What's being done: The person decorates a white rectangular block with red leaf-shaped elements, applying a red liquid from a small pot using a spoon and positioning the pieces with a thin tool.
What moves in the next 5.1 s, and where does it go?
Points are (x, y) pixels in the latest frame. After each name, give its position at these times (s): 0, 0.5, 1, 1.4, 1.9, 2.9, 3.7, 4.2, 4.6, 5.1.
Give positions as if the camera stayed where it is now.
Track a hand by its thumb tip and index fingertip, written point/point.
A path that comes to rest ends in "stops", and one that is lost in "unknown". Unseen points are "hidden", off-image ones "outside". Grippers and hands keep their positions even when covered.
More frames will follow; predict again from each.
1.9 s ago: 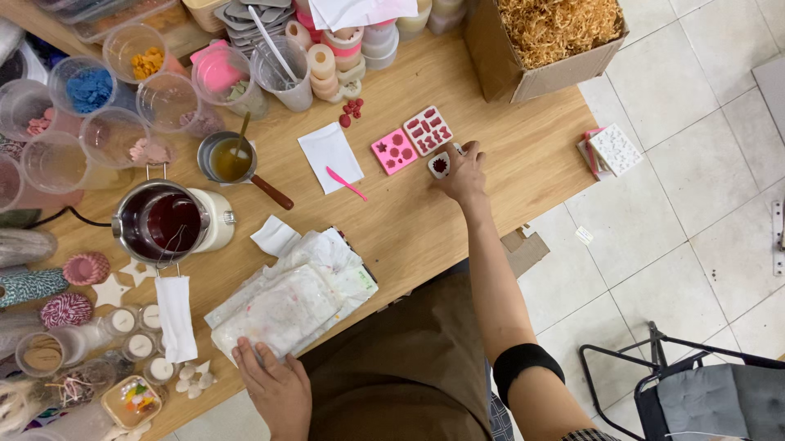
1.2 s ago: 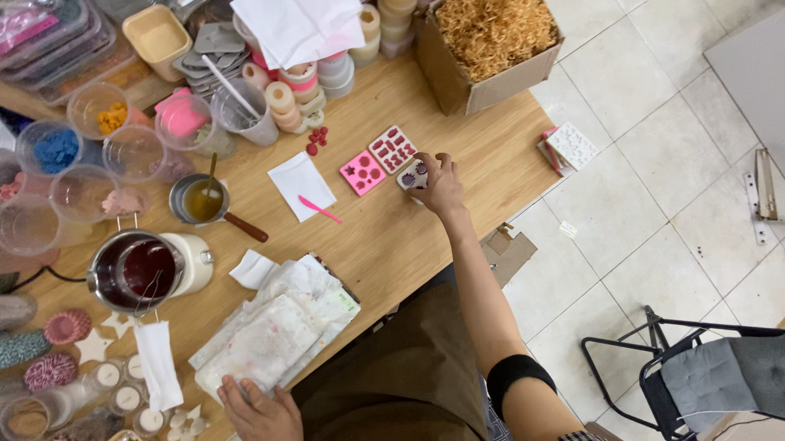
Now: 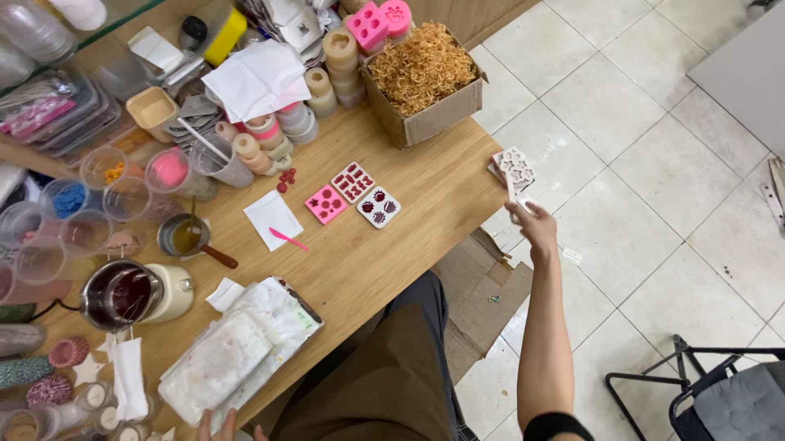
white rectangular leaf mold: (510, 190) (295, 333) (250, 384) (235, 367) stops
steel pot of red wax: (120, 294) (120, 294) (120, 294) (120, 294) (120, 294) (126, 292) (123, 298) (125, 299) (144, 291) (129, 298)
long folded white tissue: (129, 379) (129, 379) (129, 379) (129, 379) (129, 379) (133, 357) (128, 365) (133, 369) (150, 363) (137, 375)
small folded white tissue: (224, 294) (224, 294) (224, 294) (224, 294) (224, 294) (224, 294) (224, 294) (247, 293) (247, 293) (204, 279)
left hand: (254, 417)/(230, 402) outside/(250, 430) outside outside (163, 372)/(192, 363) (172, 335)/(184, 333) (167, 348)/(185, 333) (147, 329)/(191, 330) (163, 312)/(197, 312) (170, 309)/(190, 318)
right hand: (509, 205)/(525, 203) (311, 361)/(306, 321) (266, 403)/(229, 371) (274, 354)/(273, 331) (316, 328)/(315, 313) (313, 339)/(311, 327) (170, 304)/(165, 294) (262, 300)/(240, 280) (252, 285)/(249, 279) (212, 289)/(222, 285)

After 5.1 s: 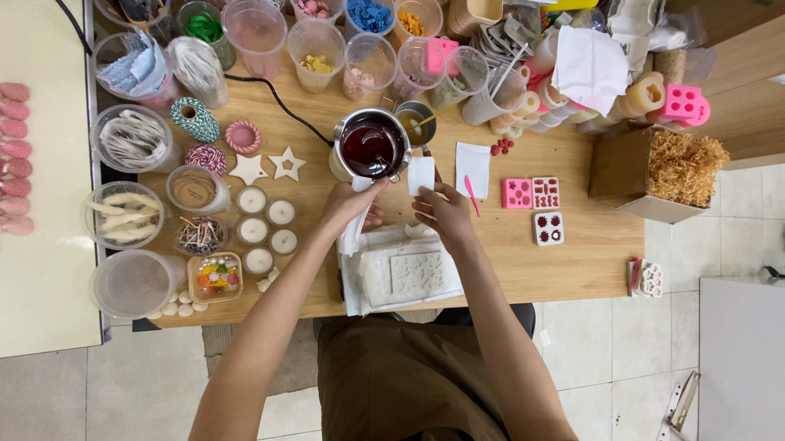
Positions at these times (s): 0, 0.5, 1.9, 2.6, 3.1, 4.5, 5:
steel pot of red wax: (372, 145) (369, 146) (385, 161) (410, 283) (411, 299) (377, 281) (372, 280)
small metal spoon: hidden hidden (385, 158) (396, 232) (406, 297) (405, 290) (403, 289)
long folded white tissue: (355, 220) (357, 223) (368, 232) (385, 353) (387, 362) (367, 337) (363, 335)
small folded white tissue: (421, 175) (404, 172) (402, 149) (430, 272) (429, 295) (449, 276) (445, 277)
left hand: (386, 179)/(379, 195) (386, 180)/(381, 199) (360, 211)/(370, 244) (371, 333)/(383, 360) (376, 343)/(387, 373) (358, 324)/(370, 348) (352, 324)/(367, 348)
right hand: (425, 190)/(423, 190) (397, 174)/(405, 194) (402, 155)/(397, 145) (428, 278)/(429, 260) (428, 299)/(424, 284) (445, 274)/(443, 265) (442, 274)/(439, 266)

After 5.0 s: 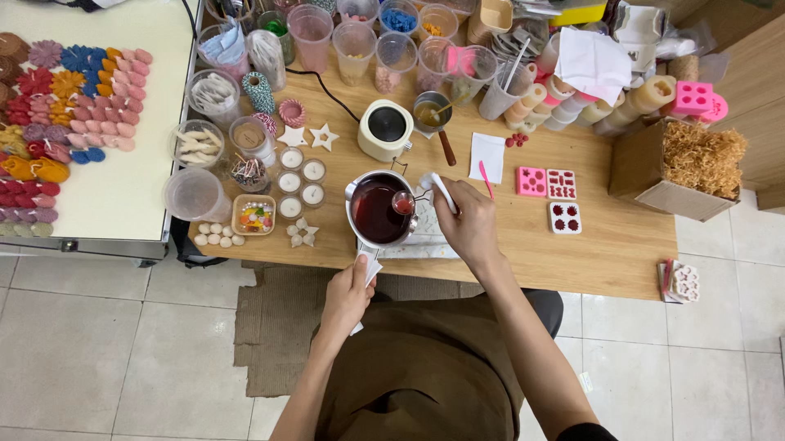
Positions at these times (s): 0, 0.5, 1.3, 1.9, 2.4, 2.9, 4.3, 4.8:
steel pot of red wax: (381, 208) (354, 205) (351, 204) (349, 204) (350, 203) (351, 204) (359, 206) (359, 206)
long folded white tissue: (369, 267) (347, 264) (347, 265) (345, 264) (346, 262) (347, 263) (354, 265) (355, 265)
small folded white tissue: (439, 190) (457, 191) (446, 198) (432, 211) (431, 220) (432, 221) (433, 229) (430, 237)
left hand: (362, 257)/(372, 288) (338, 255)/(353, 283) (336, 253)/(350, 281) (335, 253)/(349, 283) (334, 252)/(349, 282) (336, 252)/(350, 282) (345, 254)/(358, 283) (344, 254)/(357, 283)
right hand: (438, 190)/(436, 182) (452, 189)/(450, 177) (442, 193)/(440, 185) (436, 214)/(431, 200) (436, 224)/(428, 208) (436, 225)/(429, 208) (439, 224)/(431, 215) (444, 234)/(428, 221)

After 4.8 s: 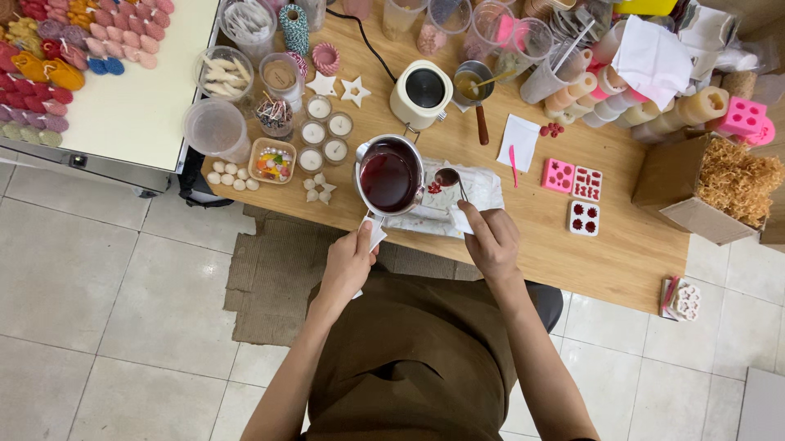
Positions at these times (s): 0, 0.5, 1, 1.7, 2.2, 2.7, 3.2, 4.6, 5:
steel pot of red wax: (389, 175) (388, 176) (389, 175) (391, 176) (406, 178) (406, 179) (405, 179) (384, 174) (386, 174)
small metal spoon: (448, 178) (446, 179) (447, 179) (444, 174) (421, 174) (419, 177) (421, 175) (447, 179) (448, 178)
small folded white tissue: (460, 218) (451, 226) (450, 227) (474, 216) (448, 188) (444, 188) (455, 187) (480, 199) (479, 199)
right hand: (474, 218)/(463, 201) (471, 225)/(455, 208) (470, 222)/(455, 210) (479, 213)/(475, 198) (448, 188)/(449, 173) (446, 189)/(446, 175) (453, 183)/(453, 170) (480, 197)/(482, 183) (480, 198)/(479, 186)

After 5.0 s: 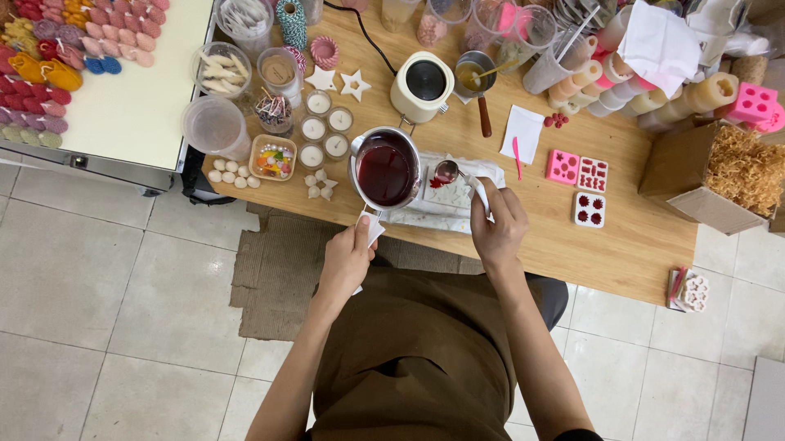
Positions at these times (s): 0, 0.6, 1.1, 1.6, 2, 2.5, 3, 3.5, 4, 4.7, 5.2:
small metal spoon: (448, 172) (448, 170) (448, 165) (455, 165) (464, 166) stops
small folded white tissue: (480, 192) (479, 191) (479, 185) (498, 182) (502, 184) (493, 188) (487, 191) (483, 196) (479, 200) (471, 208) (466, 213)
right hand: (481, 190)/(480, 179) (482, 190)/(481, 177) (482, 186)/(484, 172) (497, 180)/(495, 167) (502, 182)/(501, 170) (497, 186)/(500, 175) (493, 189)/(492, 177) (488, 195)/(486, 179) (484, 196)/(481, 183) (486, 210)/(475, 190) (487, 212)/(473, 194)

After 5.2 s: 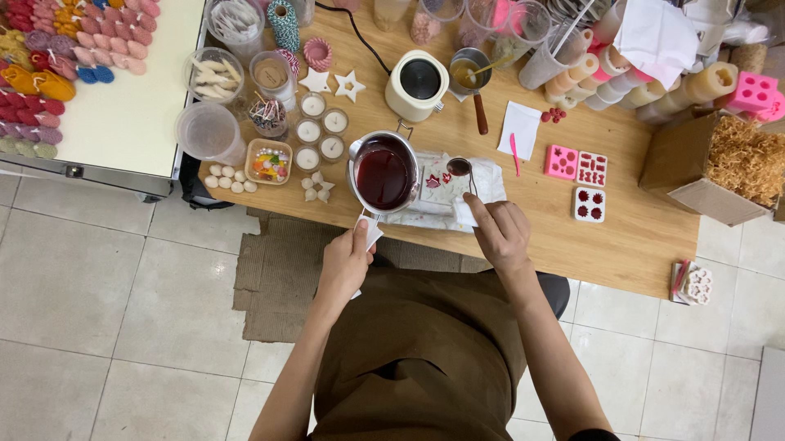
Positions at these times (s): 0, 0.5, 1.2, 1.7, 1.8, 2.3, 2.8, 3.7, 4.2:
steel pot of red wax: (383, 173) (384, 173) (385, 172) (385, 172) (385, 173) (385, 173) (385, 173) (404, 171) (406, 174)
small metal spoon: (460, 168) (460, 169) (458, 171) (462, 167) (461, 169) (467, 166) (462, 170) (422, 166) (426, 166)
long folded white tissue: (372, 233) (372, 232) (373, 233) (373, 233) (373, 234) (374, 234) (372, 234) (386, 237) (388, 239)
small folded white tissue: (464, 213) (461, 216) (457, 220) (463, 220) (460, 219) (467, 220) (467, 217) (447, 174) (455, 173)
left hand: (362, 221)/(371, 253) (362, 221)/(371, 254) (363, 221)/(371, 256) (364, 221)/(372, 256) (364, 222)/(373, 256) (365, 221)/(372, 256) (362, 221)/(371, 256) (377, 226)/(383, 260) (377, 226)/(383, 261)
right hand: (485, 211)/(470, 194) (483, 208)/(467, 198) (481, 211)/(463, 200) (485, 210)/(469, 200) (484, 211)/(466, 200) (488, 210)/(473, 200) (487, 212)/(473, 199) (446, 178)/(448, 158) (454, 174)/(455, 156)

